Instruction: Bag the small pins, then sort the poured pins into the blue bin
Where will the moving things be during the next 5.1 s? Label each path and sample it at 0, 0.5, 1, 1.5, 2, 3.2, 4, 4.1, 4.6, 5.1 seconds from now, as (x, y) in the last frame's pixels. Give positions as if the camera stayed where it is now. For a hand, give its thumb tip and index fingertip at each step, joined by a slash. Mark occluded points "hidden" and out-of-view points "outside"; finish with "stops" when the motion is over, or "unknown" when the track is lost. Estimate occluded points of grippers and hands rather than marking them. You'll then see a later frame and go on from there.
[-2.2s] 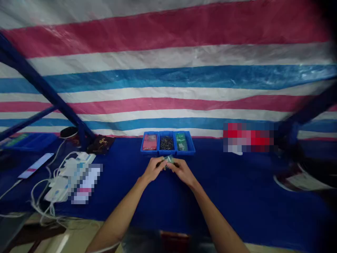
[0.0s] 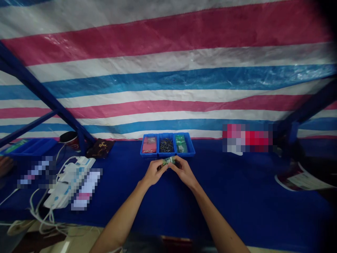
green bag of pins: (168, 162) (167, 160) (169, 159) (168, 160) (168, 161) (182, 143) stops
left hand: (169, 164)/(167, 170) (168, 164)/(166, 170) (168, 163)/(165, 169) (168, 163)/(165, 168) (166, 162)/(164, 171) (167, 163)/(165, 173) (150, 143)/(152, 135) (150, 146)/(152, 137) (150, 149)/(152, 144) (159, 147)/(156, 142)
right hand: (169, 163)/(169, 163) (169, 163)/(169, 163) (170, 162)/(170, 163) (170, 162)/(170, 163) (169, 163)/(174, 167) (185, 142)/(188, 139) (154, 172)/(158, 179) (152, 174)/(156, 180) (152, 176)/(156, 182) (153, 176)/(156, 183)

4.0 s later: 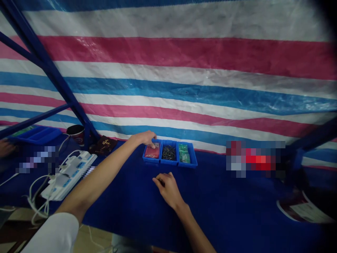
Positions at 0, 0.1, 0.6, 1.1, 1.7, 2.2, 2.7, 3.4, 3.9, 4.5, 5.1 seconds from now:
pink bag of pins: (153, 150) (153, 150) (153, 152) (154, 151) (153, 151) (149, 142) (162, 181) (167, 181) (172, 191) (172, 192) (176, 176)
stack of pink plastic bags: (152, 153) (152, 153) (152, 154) (153, 153) (152, 154) (149, 148) (160, 190) (166, 189) (171, 200) (173, 204) (173, 204)
left hand: (154, 148)/(156, 141) (153, 151)/(156, 142) (152, 154)/(155, 149) (161, 154)/(159, 148) (152, 155)/(154, 150) (147, 148)/(149, 139) (161, 189)/(163, 178) (162, 174)/(168, 174) (169, 186)/(168, 182) (165, 188)/(163, 179) (172, 172)/(171, 175)
right hand: (154, 178)/(157, 186) (152, 180)/(155, 187) (153, 182)/(155, 189) (153, 182)/(155, 190) (152, 183)/(155, 190) (159, 178)/(160, 186) (160, 184)/(160, 173) (169, 181)/(168, 174) (174, 192)/(177, 184) (177, 192)/(182, 190) (185, 175)/(188, 170)

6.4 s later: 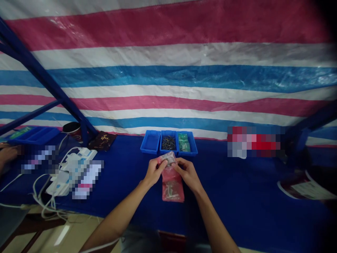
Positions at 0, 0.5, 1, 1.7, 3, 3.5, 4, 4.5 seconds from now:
pink bag of pins: (170, 164) (172, 165) (171, 174) (170, 163) (150, 138) (151, 141) (153, 142) (153, 143)
left hand: (167, 161)/(165, 168) (167, 163)/(167, 165) (168, 165)/(171, 163) (172, 167)/(171, 166) (151, 135)/(146, 139) (150, 138)/(147, 129) (151, 145)/(155, 142) (154, 143)/(156, 139)
right hand: (172, 164)/(171, 164) (178, 163)/(176, 156) (174, 165)/(172, 165) (173, 165)/(172, 171) (181, 158)/(181, 167) (180, 158)/(181, 167) (182, 158)/(182, 166) (179, 162)/(183, 169)

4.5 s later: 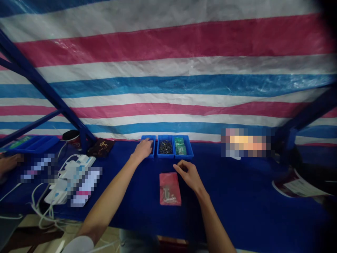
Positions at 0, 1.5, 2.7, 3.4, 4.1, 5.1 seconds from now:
pink bag of pins: (170, 190) (176, 165) (172, 164) (170, 164) stops
left hand: (151, 148)/(153, 144) (173, 163)/(172, 165) (166, 164)/(163, 172) (166, 165)/(168, 167) (166, 163)/(168, 165) (167, 164)/(167, 168)
right hand: (174, 166)/(179, 172) (177, 164)/(175, 162) (173, 164)/(171, 166) (172, 165)/(169, 167) (174, 163)/(172, 167) (173, 163)/(174, 169)

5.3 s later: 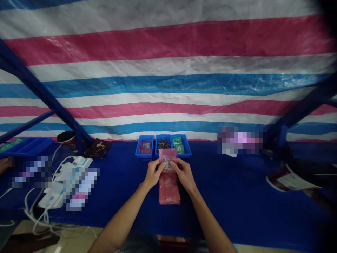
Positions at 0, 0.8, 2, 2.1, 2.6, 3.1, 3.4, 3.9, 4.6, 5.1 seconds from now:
pink bag of pins: (168, 160) (168, 163) (168, 168) (168, 168) (168, 169) (168, 165) (169, 164) (170, 161) stops

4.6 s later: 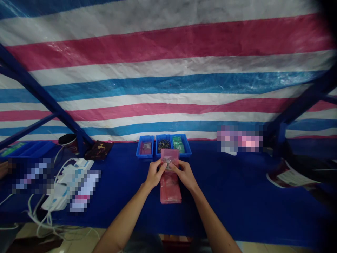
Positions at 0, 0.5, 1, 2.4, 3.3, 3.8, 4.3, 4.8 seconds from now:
pink bag of pins: (170, 161) (169, 160) (168, 162) (168, 161) (145, 145) (147, 147) stops
left hand: (166, 164)/(168, 165) (165, 163)/(167, 165) (165, 162)/(166, 168) (166, 164)/(167, 170) (143, 145)/(142, 138) (145, 150)/(147, 146) stops
right hand: (170, 164)/(168, 165) (170, 165)/(167, 165) (170, 165)/(169, 169) (171, 163)/(169, 166) (182, 156)/(177, 160) (181, 156)/(178, 161) (172, 166)/(176, 170) (171, 171)/(174, 173)

